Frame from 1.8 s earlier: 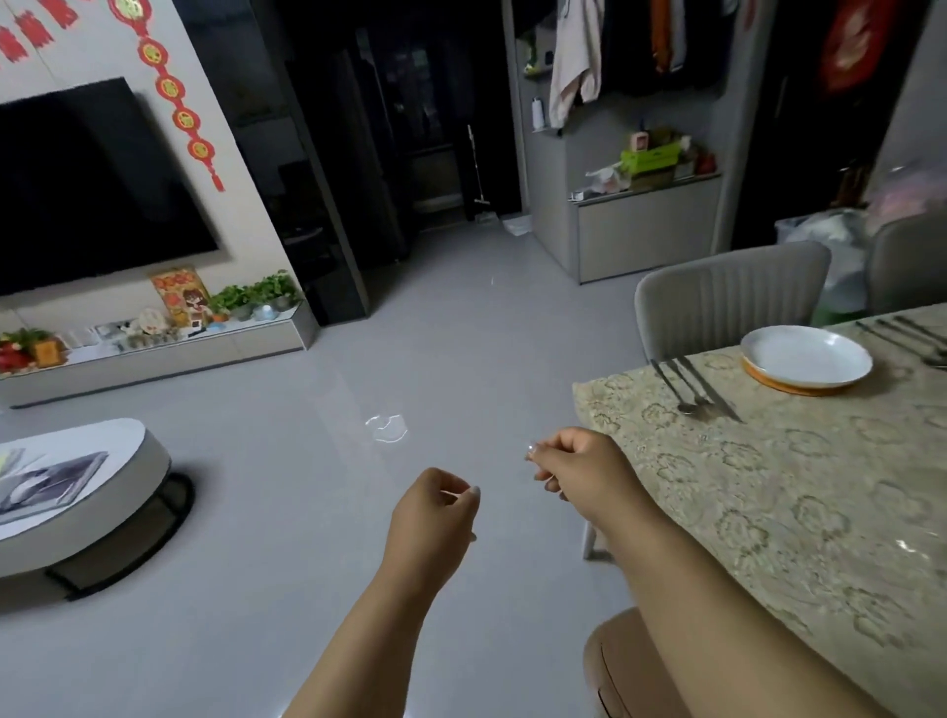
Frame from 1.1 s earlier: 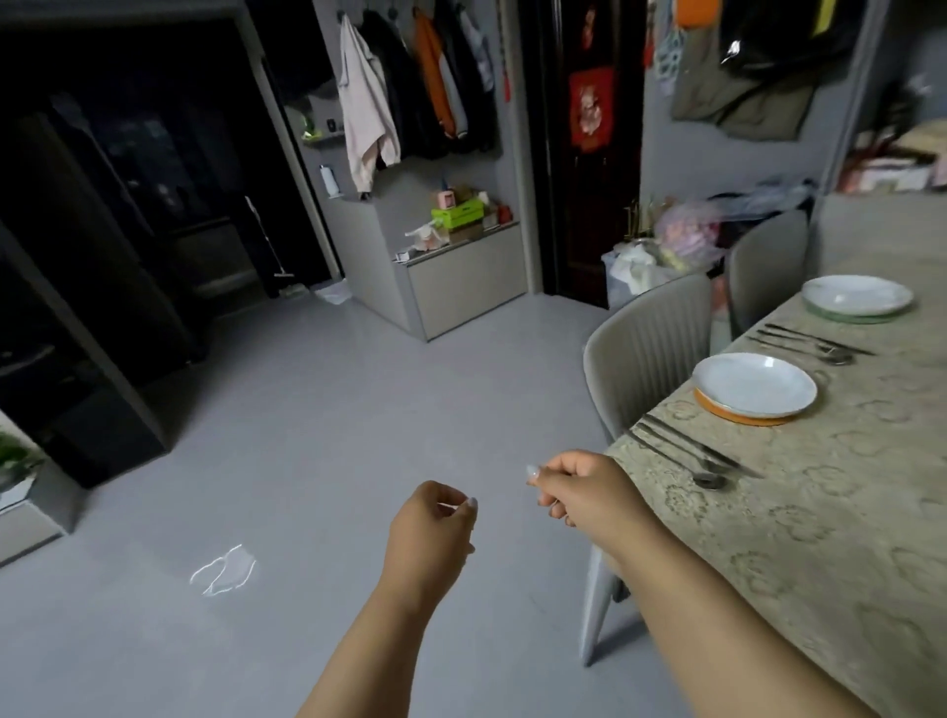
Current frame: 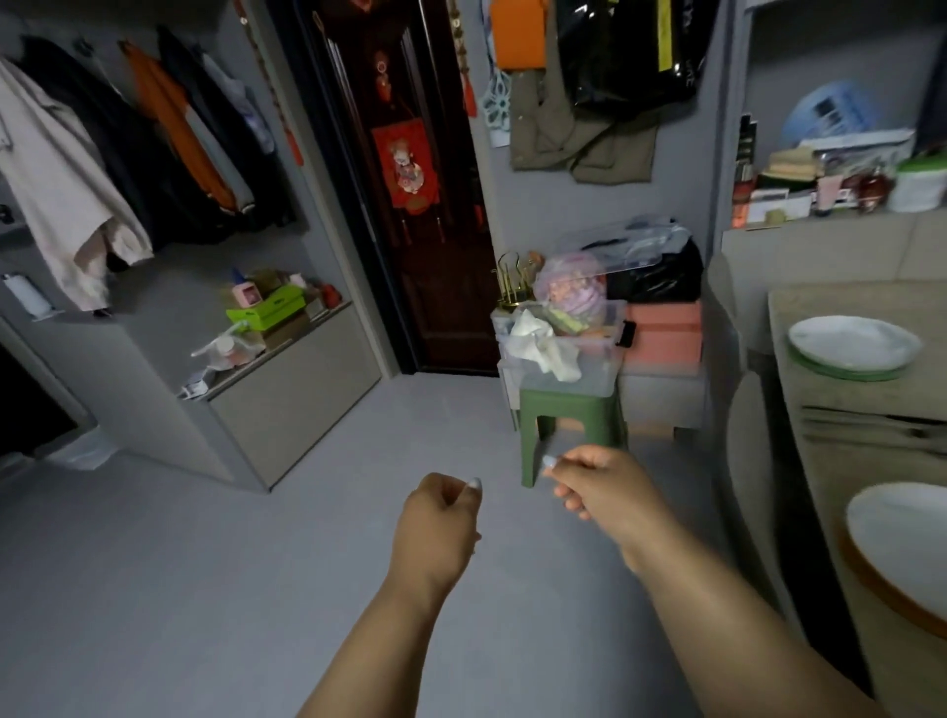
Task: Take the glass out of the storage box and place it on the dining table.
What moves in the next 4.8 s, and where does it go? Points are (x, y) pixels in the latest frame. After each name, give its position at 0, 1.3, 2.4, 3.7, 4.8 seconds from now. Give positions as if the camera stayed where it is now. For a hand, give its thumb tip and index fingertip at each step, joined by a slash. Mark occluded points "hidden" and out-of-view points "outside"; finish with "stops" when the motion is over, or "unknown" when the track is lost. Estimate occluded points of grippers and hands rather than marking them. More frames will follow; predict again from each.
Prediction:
clear ribbed glass: hidden hidden hidden (545, 365) (554, 335)
clear ribbed glass: hidden hidden hidden (553, 348) (578, 320)
cream cloth napkins: (542, 345) (542, 345) (561, 315) (572, 322) (572, 322)
left hand: (472, 474)/(469, 498) (528, 284)/(519, 287) (569, 309)/(569, 314) (543, 365)/(551, 351) (554, 334)/(555, 327)
right hand: (544, 458)/(548, 475) (565, 265)/(562, 267) (588, 282)/(585, 285) (544, 345)/(558, 350) (570, 326)/(583, 315)

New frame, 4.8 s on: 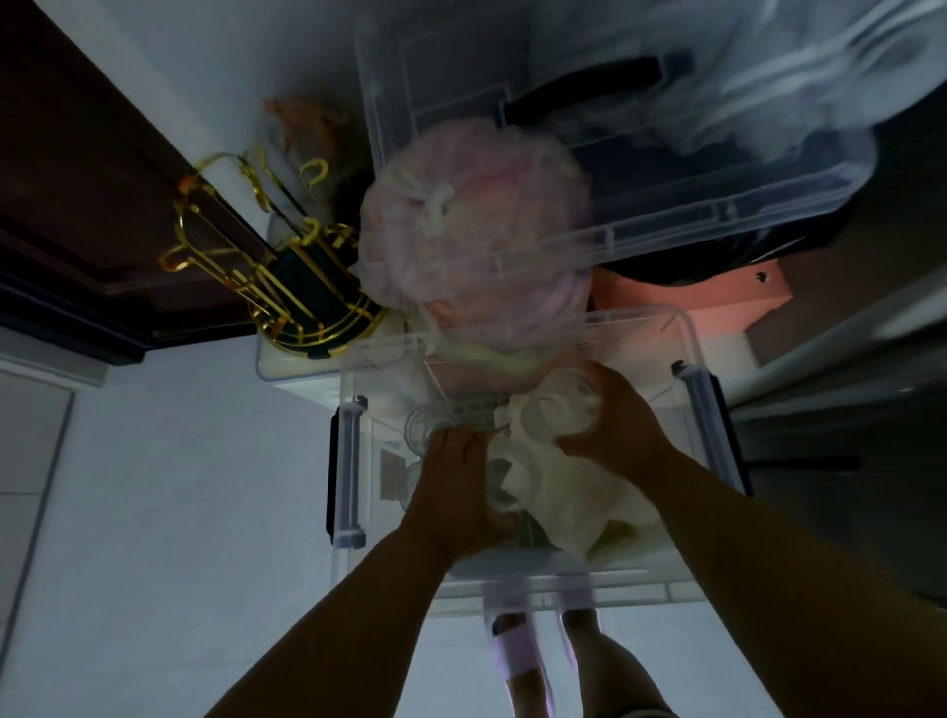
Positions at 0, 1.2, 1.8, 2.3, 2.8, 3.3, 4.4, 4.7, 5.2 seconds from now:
clear ribbed glass: (506, 477) hidden hidden outside outside stops

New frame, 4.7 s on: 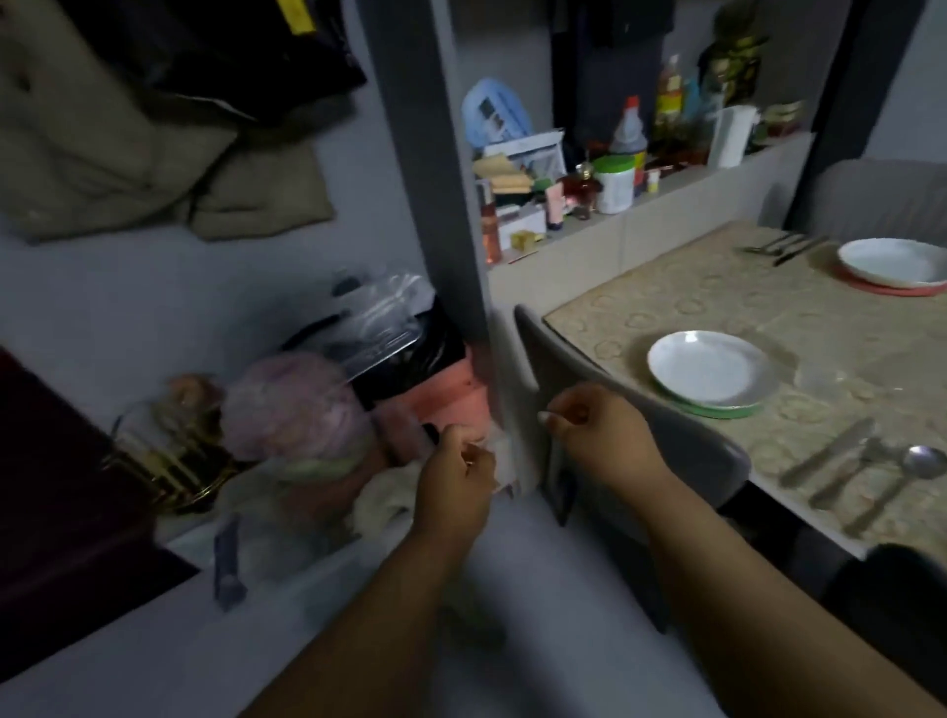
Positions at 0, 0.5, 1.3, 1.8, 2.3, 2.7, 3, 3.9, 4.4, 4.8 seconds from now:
clear ribbed glass: hidden hidden (276, 547) (296, 563) (296, 547) (271, 500) (253, 459) (759, 668) hidden hidden
clear ribbed glass: hidden hidden (273, 519) (292, 541) (305, 515) (310, 462) (317, 421) outside hidden hidden
left hand: (488, 447)/(488, 443) (197, 560)/(178, 551) (296, 553)/(272, 542) (313, 574)/(284, 558) (311, 555)/(282, 535) (297, 500)/(247, 484) (282, 474)/(238, 436) outside/(766, 501) unknown
right hand: (541, 415)/(552, 415) (261, 507)/(268, 510) (288, 518)/(293, 501) (305, 552)/(275, 527) (308, 528)/(296, 495) (307, 485)/(314, 441) (306, 451)/(332, 387) outside unknown

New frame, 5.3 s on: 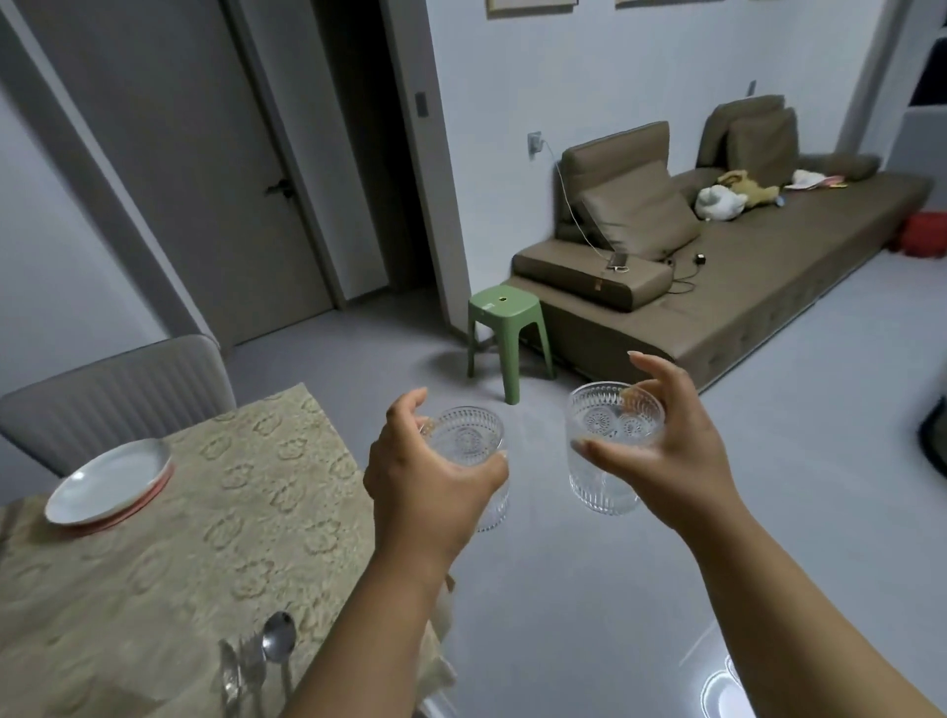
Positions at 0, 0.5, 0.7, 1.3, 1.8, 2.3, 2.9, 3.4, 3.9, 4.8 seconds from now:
clear ribbed glass: (466, 460) (460, 328) (443, 310) (360, 274) (291, 257) (187, 280) (33, 316) outside outside outside
clear ribbed glass: (613, 444) (556, 281) (519, 269) (405, 233) (317, 226) (205, 250) (40, 296) outside outside outside
left hand: (506, 451)/(428, 388) (480, 318)/(429, 291) (460, 300)/(415, 277) (374, 271)/(343, 254) (303, 253)/(279, 244) (199, 273)/(177, 269) (45, 306)/outside outside outside outside
right hand: (572, 446)/(626, 353) (535, 286)/(552, 240) (503, 273)/(514, 233) (390, 231)/(397, 204) (308, 220)/(304, 197) (200, 242)/(187, 218) (39, 279)/(6, 264) outside outside outside

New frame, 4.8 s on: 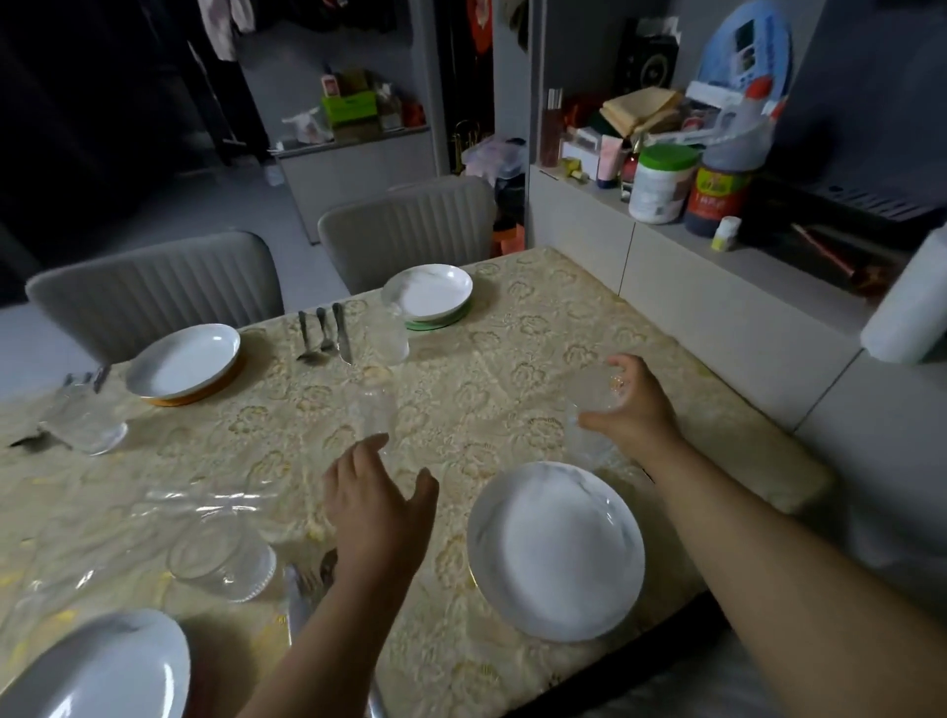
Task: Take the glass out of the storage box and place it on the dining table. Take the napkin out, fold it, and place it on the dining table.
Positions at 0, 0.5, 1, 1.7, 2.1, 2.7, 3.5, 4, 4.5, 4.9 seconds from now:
clear ribbed glass: (595, 415) (582, 412) (567, 467) stops
left hand: (425, 471)/(381, 435) (429, 486)/(393, 453) (218, 611)/(211, 581) unknown
right hand: (570, 416)/(603, 356) (558, 421)/(592, 369) (278, 501)/(300, 475) unknown

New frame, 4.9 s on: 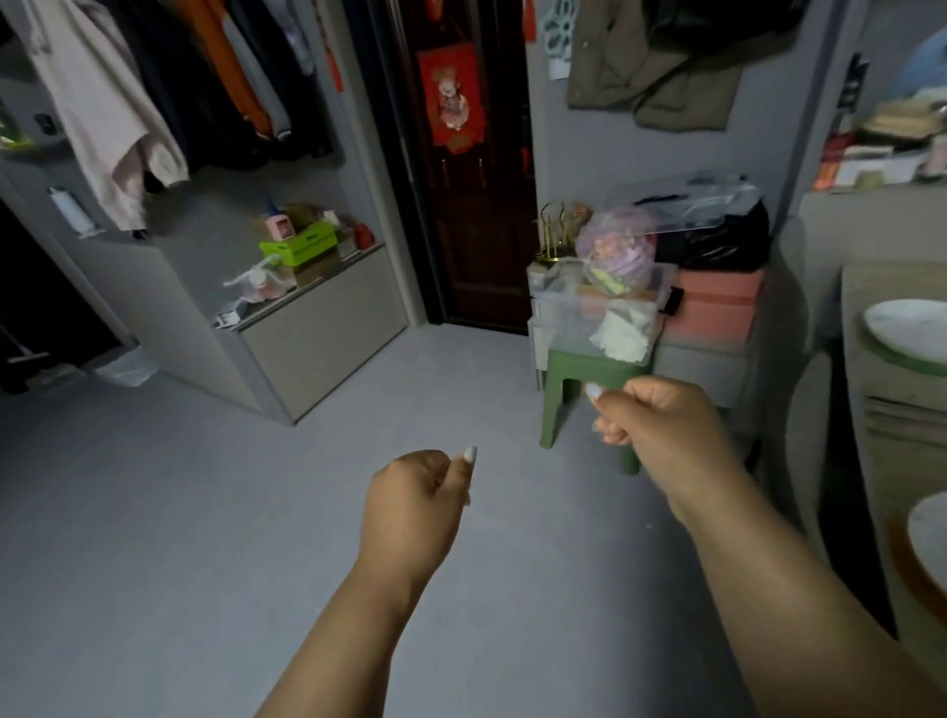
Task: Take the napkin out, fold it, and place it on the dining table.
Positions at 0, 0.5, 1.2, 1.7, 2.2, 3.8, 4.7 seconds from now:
cream cloth napkins: (621, 333) (621, 333) (621, 333) (629, 315) (623, 363) (751, 263) outside
left hand: (467, 443)/(460, 499) (518, 299)/(509, 313) (564, 230)/(562, 237) (629, 254)/(619, 259) (621, 316)/(608, 318) (713, 165)/(716, 176) outside
right hand: (591, 381)/(607, 425) (601, 259)/(605, 286) (624, 212)/(624, 226) (663, 211)/(662, 223) (667, 240)/(665, 240) (732, 161)/(732, 180) outside

